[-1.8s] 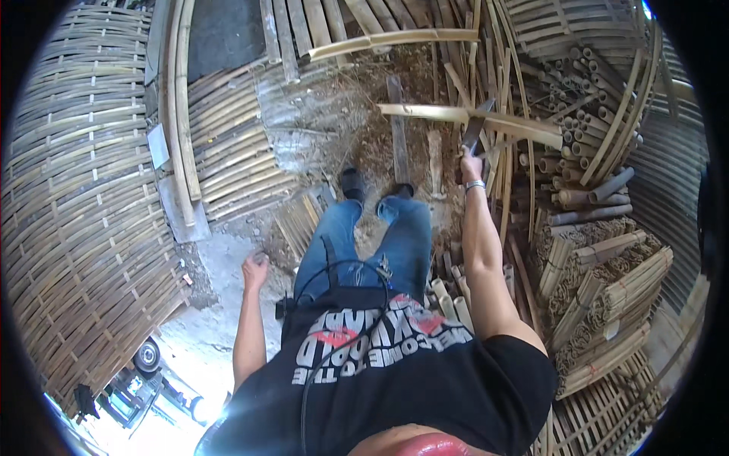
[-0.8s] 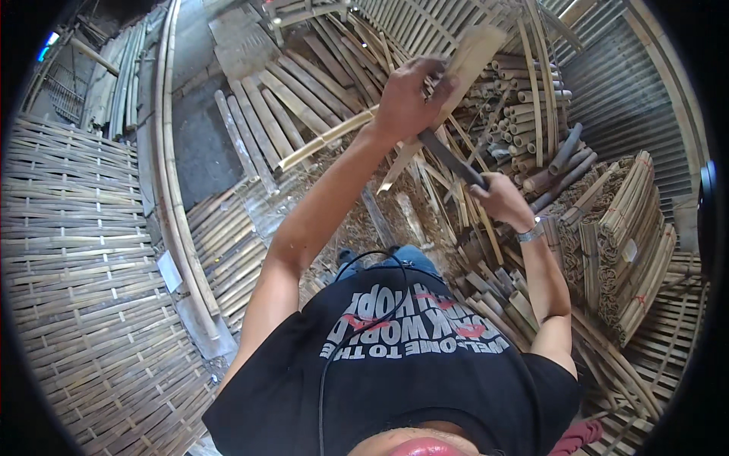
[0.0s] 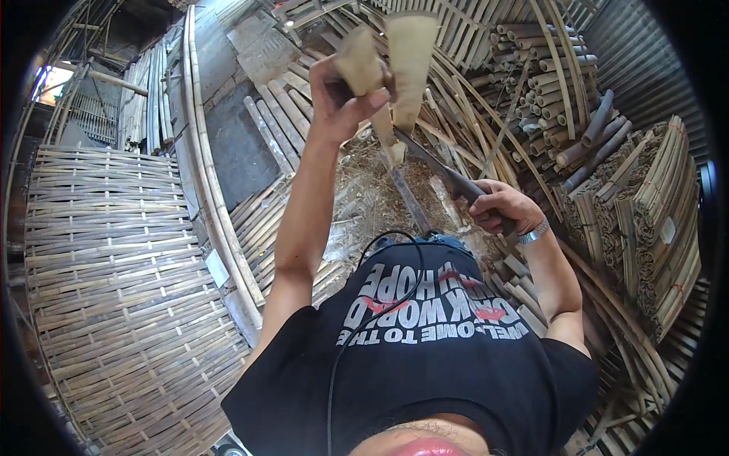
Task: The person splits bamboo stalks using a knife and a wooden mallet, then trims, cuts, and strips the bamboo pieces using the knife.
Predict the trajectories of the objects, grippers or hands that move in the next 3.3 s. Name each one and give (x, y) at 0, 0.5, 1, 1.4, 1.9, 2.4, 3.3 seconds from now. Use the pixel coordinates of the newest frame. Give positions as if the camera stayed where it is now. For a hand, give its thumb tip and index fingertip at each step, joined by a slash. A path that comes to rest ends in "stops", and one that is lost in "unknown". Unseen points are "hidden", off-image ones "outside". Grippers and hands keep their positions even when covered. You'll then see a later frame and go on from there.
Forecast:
machete knife: (444, 173) (427, 151) (451, 191) (422, 174) (418, 186) (414, 195) (386, 194)
narrow bamboo slat: (399, 91) (375, 84) (421, 123) (402, 130) (397, 158) (399, 162) (386, 141)
left hand: (383, 89)/(379, 62) (297, 70)/(302, 84) (423, 144)/(408, 119) (388, 116)/(382, 108) (397, 150)/(393, 149) (396, 167)/(387, 133) (385, 137)/(394, 130)
right hand: (474, 207)/(459, 192) (436, 207)/(437, 193) (455, 210)/(460, 205) (427, 192)/(434, 198) (419, 205)/(424, 213) (411, 204)/(414, 214) (384, 203)/(390, 220)

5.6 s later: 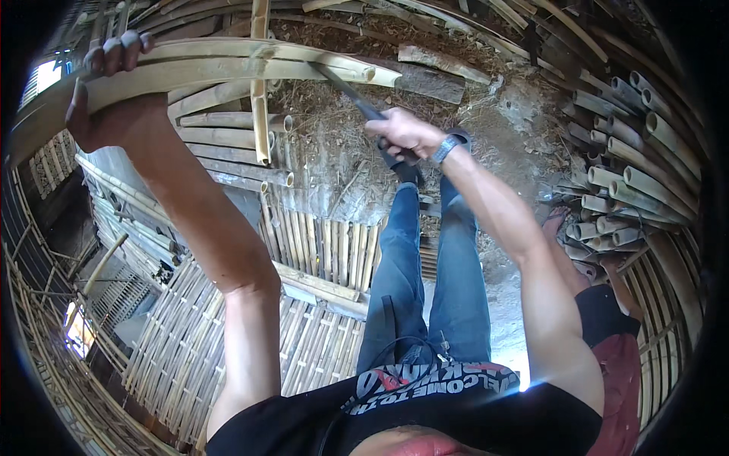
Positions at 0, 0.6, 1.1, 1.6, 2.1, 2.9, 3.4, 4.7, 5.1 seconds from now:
machete knife: (359, 103) (352, 98) (317, 108) (318, 97) (328, 65) (360, 79) (307, 95) (387, 169) (455, 389)
narrow bamboo slat: (199, 66) (185, 81) (215, 127) (200, 125) (216, 70) (198, 82) (182, 108) (136, 193) hidden
left hand: (78, 109)/(97, 66) (76, 145)/(104, 67) (47, 277)/(44, 295) (80, 237)/(70, 261) (117, 143)/(126, 122) (84, 256)/(80, 218) (89, 170)/(99, 121) (56, 277)/(57, 198) unknown
right hand: (365, 127)/(377, 135) (361, 137)/(374, 135) (354, 135)/(375, 144) (348, 112)/(369, 117) (347, 79)/(365, 82) (376, 90)/(388, 99) (335, 112)/(357, 119) (424, 217)/(407, 184) (486, 416)/(479, 381)

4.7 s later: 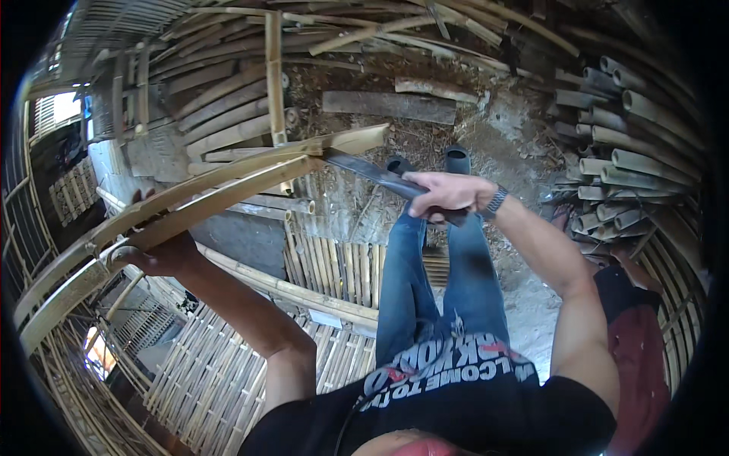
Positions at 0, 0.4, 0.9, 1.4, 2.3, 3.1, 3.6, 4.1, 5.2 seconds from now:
machete knife: (382, 178) (428, 301) (415, 107) (577, 174) (540, 214) (419, 112) (499, 187) (493, 175) (474, 165)
narrow bamboo slat: (205, 194) (85, 385) (112, 228) (124, 119) hidden hidden hidden hidden hidden
thin pale bamboo strip: hidden hidden (133, 290) (285, 76) (285, 76) (285, 76) (304, 90) (425, 24) (425, 24)
wide half-round bamboo section: (276, 97) (276, 97) (276, 97) (276, 97) (276, 97) (276, 97) (276, 97) (276, 97) (244, 78)
left hand: (118, 258)/(124, 200) (77, 407)/(60, 375) (111, 346)/(99, 299) (52, 244)/(89, 165) (312, 230)/(319, 236) (263, 96)/(274, 102) (288, 108)/(293, 106) (353, 53)/(351, 59) (255, 120)/(252, 118)
right hand: (412, 209)/(399, 189) (464, 335)/(453, 306) (411, 160)/(427, 176) (564, 204)/(563, 218) (549, 236)/(555, 231) (425, 143)/(442, 134) (488, 214)/(506, 215) (494, 208)/(509, 203) (479, 199)/(492, 191)

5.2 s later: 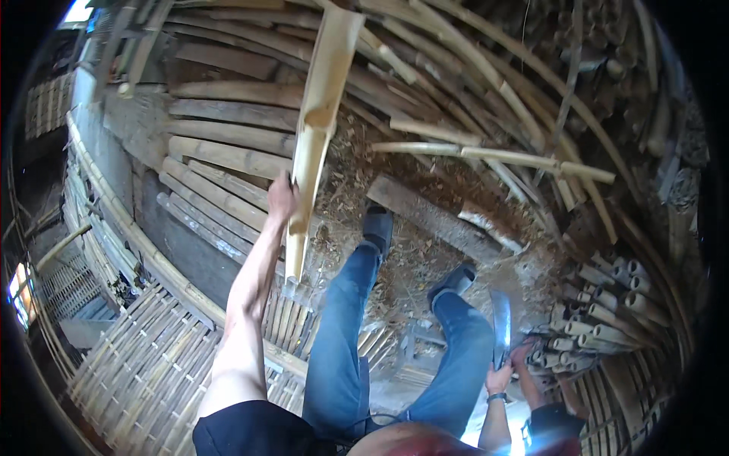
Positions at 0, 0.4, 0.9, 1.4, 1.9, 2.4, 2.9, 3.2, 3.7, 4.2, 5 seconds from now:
machete knife: (501, 327) (671, 309) hidden (618, 409) outside (593, 451) hidden hidden hidden outside hidden
wide half-round bamboo section: (316, 131) hidden hidden hidden hidden hidden hidden hidden outside outside outside
left hand: (292, 181)/(289, 175) (323, 323)/(319, 300) (450, 397)/(432, 393) outside outside outside outside outside outside outside unknown
right hand: (494, 360)/(506, 356) (568, 401)/(595, 342) unknown

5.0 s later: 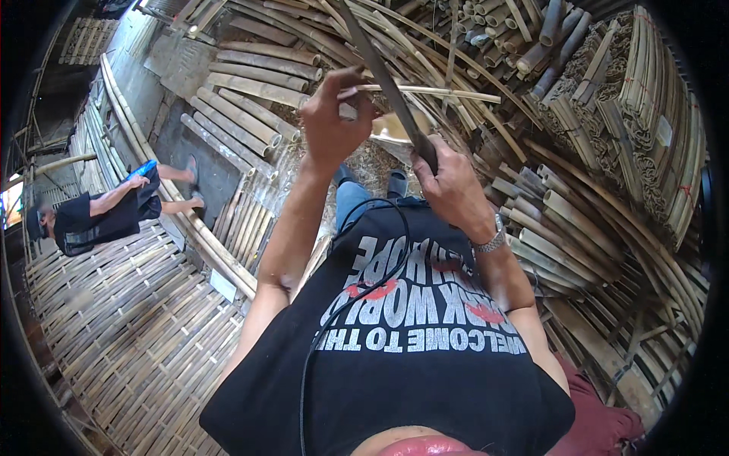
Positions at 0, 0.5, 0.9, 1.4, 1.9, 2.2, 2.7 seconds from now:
machete knife: (390, 89) (488, 168) (448, 274) (401, 296) (426, 288) (462, 216) outside
wide half-round bamboo section: (396, 132) (433, 171) (433, 171) (402, 192) (424, 153) (408, 26) outside
left hand: (364, 91)/(357, 73) (365, 176)/(359, 163) (346, 198)/(342, 190) (413, 213)/(421, 200) (374, 147)/(384, 141) (349, 84)/(350, 78) (340, 66)/(337, 52)
right hand: (417, 157)/(423, 142) (479, 196)/(482, 200) (434, 283)/(434, 288) (389, 311)/(391, 310) (412, 300)/(415, 303) (436, 236)/(441, 242) outside

